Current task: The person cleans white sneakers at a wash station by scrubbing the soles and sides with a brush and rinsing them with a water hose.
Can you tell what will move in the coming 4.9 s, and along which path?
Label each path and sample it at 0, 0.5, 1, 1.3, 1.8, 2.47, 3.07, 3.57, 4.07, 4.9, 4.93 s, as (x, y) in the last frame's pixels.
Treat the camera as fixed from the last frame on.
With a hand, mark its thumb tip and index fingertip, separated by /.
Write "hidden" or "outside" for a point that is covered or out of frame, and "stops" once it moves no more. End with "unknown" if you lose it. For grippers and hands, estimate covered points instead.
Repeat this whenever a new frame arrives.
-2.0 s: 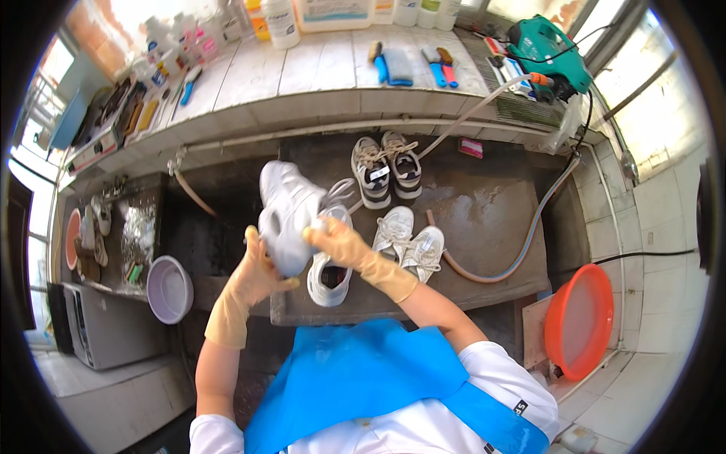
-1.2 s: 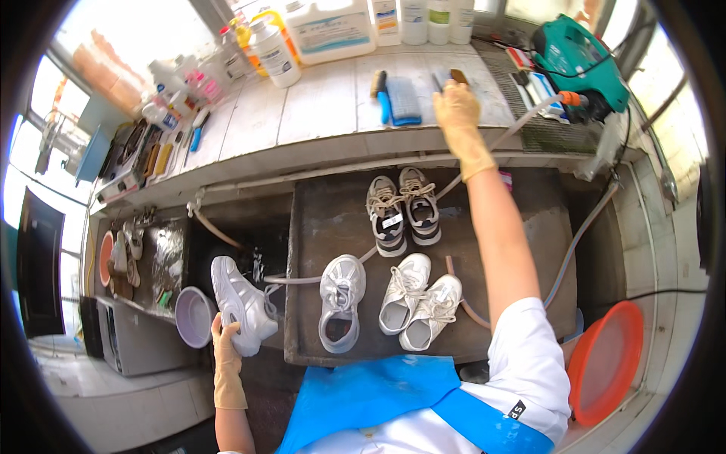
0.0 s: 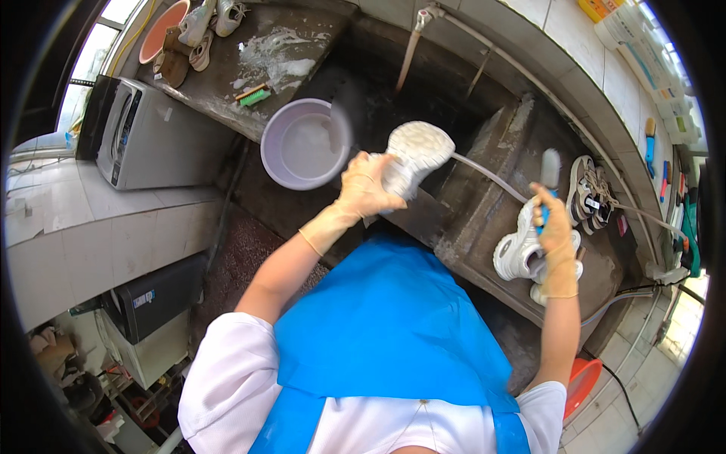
white chunky sneaker: (411, 159) (432, 153) (429, 158) (397, 166) (380, 166) (387, 168) (382, 172) (385, 174) stops
blue-handled scrub brush: (548, 191) (488, 192) (479, 187) (437, 158) (417, 155) (405, 153) (391, 130) (391, 137) (385, 133) (389, 127) (382, 124)
left hand: (400, 205)/(392, 157) (409, 210)/(409, 162) (394, 203)/(413, 166) (376, 204)/(390, 169) (376, 206)/(366, 167) (388, 192)/(371, 157) (384, 189)/(373, 155) (383, 184)/(369, 156) (383, 184)/(368, 162) unknown
right hand: (539, 187)/(534, 189) (467, 185)/(464, 189) (463, 190)/(461, 188) (434, 166)/(438, 169) (412, 170)/(424, 161) (407, 180)/(413, 161) (392, 158)/(395, 141) (399, 159)/(396, 144) (402, 159)/(397, 144) (401, 146)/(398, 133) (399, 145)/(396, 132)

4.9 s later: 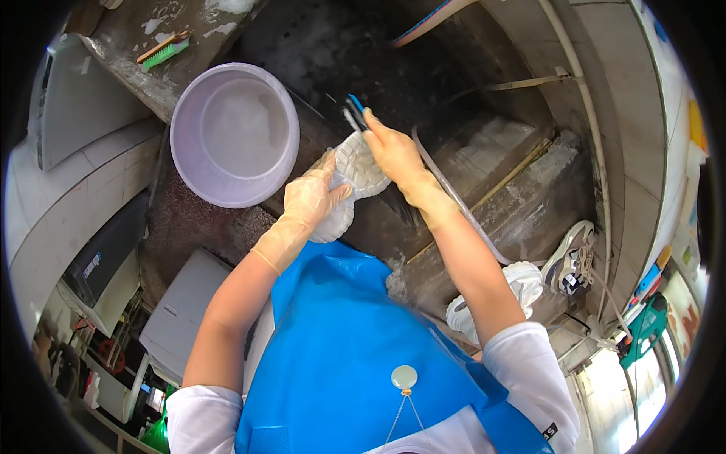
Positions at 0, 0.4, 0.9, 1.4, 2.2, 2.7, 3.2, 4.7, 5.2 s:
blue-handled scrub brush: (357, 115) (364, 117) (403, 177) (348, 139) (351, 162) (345, 157) (363, 186) (375, 117) (398, 155)
right hand: (375, 143)/(375, 118) (383, 142)/(384, 121) (408, 182)/(409, 160) (363, 182)/(364, 150) (361, 197)/(359, 166) (362, 201)/(358, 170) (369, 212)/(369, 184) (392, 146)/(393, 126) (405, 159)/(404, 144)

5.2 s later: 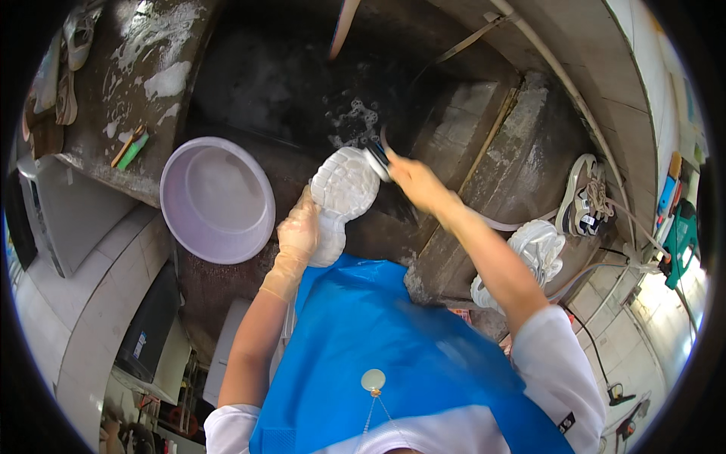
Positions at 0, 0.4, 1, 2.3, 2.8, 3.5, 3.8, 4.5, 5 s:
blue-handled scrub brush: (378, 160) (387, 187) (384, 207) (365, 191) (351, 209) (354, 205) (363, 208) (317, 196) (385, 227)
left hand: (318, 213)/(307, 189) (316, 209)/(305, 188) (315, 204)/(304, 183) (337, 216)/(314, 187) (350, 241)/(306, 202) (349, 240)/(312, 210) (349, 242)/(311, 211) (347, 240)/(312, 210) (345, 240)/(304, 205)
right hand: (384, 162)/(381, 147) (389, 190)/(392, 172) (388, 216)/(398, 191) (371, 212)/(376, 183) (359, 230)/(348, 207) (367, 224)/(356, 201) (373, 227)/(366, 204) (345, 224)/(331, 204) (397, 247)/(392, 220)

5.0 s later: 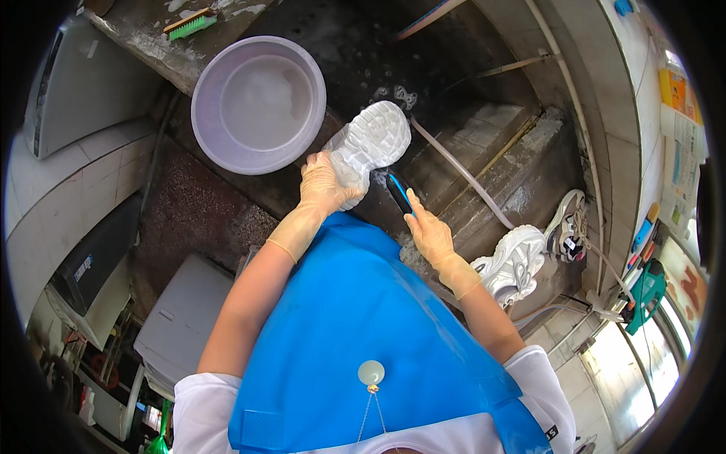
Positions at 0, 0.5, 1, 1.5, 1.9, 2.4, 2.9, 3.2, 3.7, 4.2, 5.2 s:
blue-handled scrub brush: (398, 193) (344, 147) (371, 193) (328, 150) (356, 193) (336, 145) (368, 195) (376, 195) (350, 178) (357, 199) (371, 196)
left hand: (356, 195)/(329, 149) (349, 195)/(319, 155) (345, 196)/(311, 154) (353, 181)/(314, 153) (342, 199)/(315, 147) (341, 192)/(314, 151) (344, 196)/(317, 148) (344, 198)/(317, 151) (344, 196)/(322, 149) (342, 201)/(332, 164) (335, 198)/(327, 168)
right hand: (404, 216)/(407, 188) (363, 180)/(362, 154) (374, 205)/(373, 179) (347, 187)/(350, 157) (360, 207)/(361, 180) (349, 187)/(354, 158) (367, 209)/(376, 182) (376, 208)/(387, 184) (355, 201)/(365, 173) (359, 218)/(361, 193) (368, 216)/(383, 191)

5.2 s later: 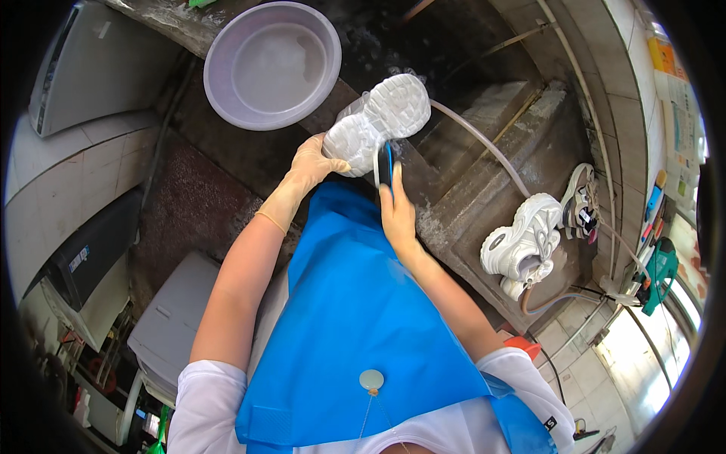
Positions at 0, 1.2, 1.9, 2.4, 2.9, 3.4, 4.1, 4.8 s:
white chunky sneaker: (377, 123) (376, 124) (380, 124) (381, 124) (376, 124) (372, 120) (366, 120) (355, 117)
blue-handled scrub brush: (385, 163) (374, 180) (397, 152) (358, 103) (402, 155) (425, 81) (433, 99) (396, 136)
left hand: (347, 168)/(338, 140) (346, 170)/(337, 142) (351, 170)/(340, 139) (347, 171)/(336, 142) (346, 169)/(338, 141) (345, 168)/(337, 141) (339, 168)/(327, 142) (330, 167)/(318, 145)
right hand: (382, 183)/(397, 157) (368, 194)/(385, 168) (398, 163)/(399, 136) (375, 137)/(377, 110) (400, 170)/(406, 142) (415, 113)/(426, 94) (421, 123)/(436, 109) (399, 146)/(400, 138)

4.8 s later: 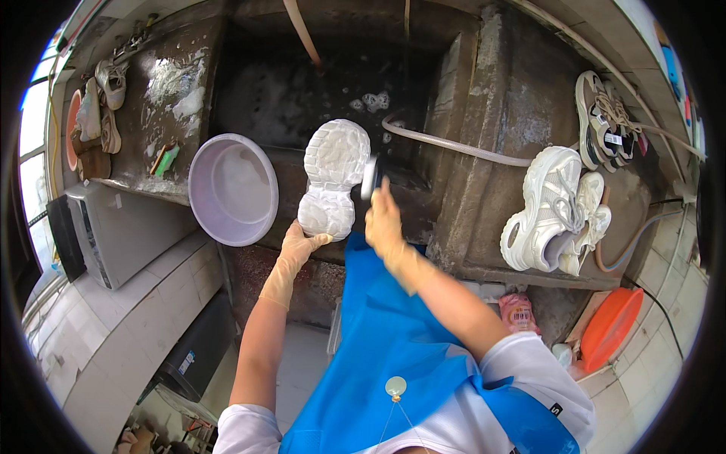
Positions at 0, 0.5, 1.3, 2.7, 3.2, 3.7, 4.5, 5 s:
white chunky sneaker: (332, 179) (338, 173) (341, 166) (337, 172) (338, 173) (344, 171) (337, 175) (322, 185)
blue-handled scrub brush: (371, 178) (348, 176) (317, 166) (365, 119) (347, 187) (364, 109) (383, 197) (396, 160)
left hand: (331, 236)/(318, 218) (333, 230)/(327, 201) (350, 217)/(352, 207) (345, 220)/(352, 205) (343, 219)/(350, 205) (348, 216)/(354, 206) (354, 134)/(347, 136) (318, 233)/(301, 200)
right hand: (375, 188)/(379, 175) (355, 201)/(361, 171) (335, 173)/(334, 148) (378, 133)/(377, 129) (359, 200)/(359, 171) (365, 139)/(368, 119) (385, 221)/(397, 192) (401, 183)/(414, 158)

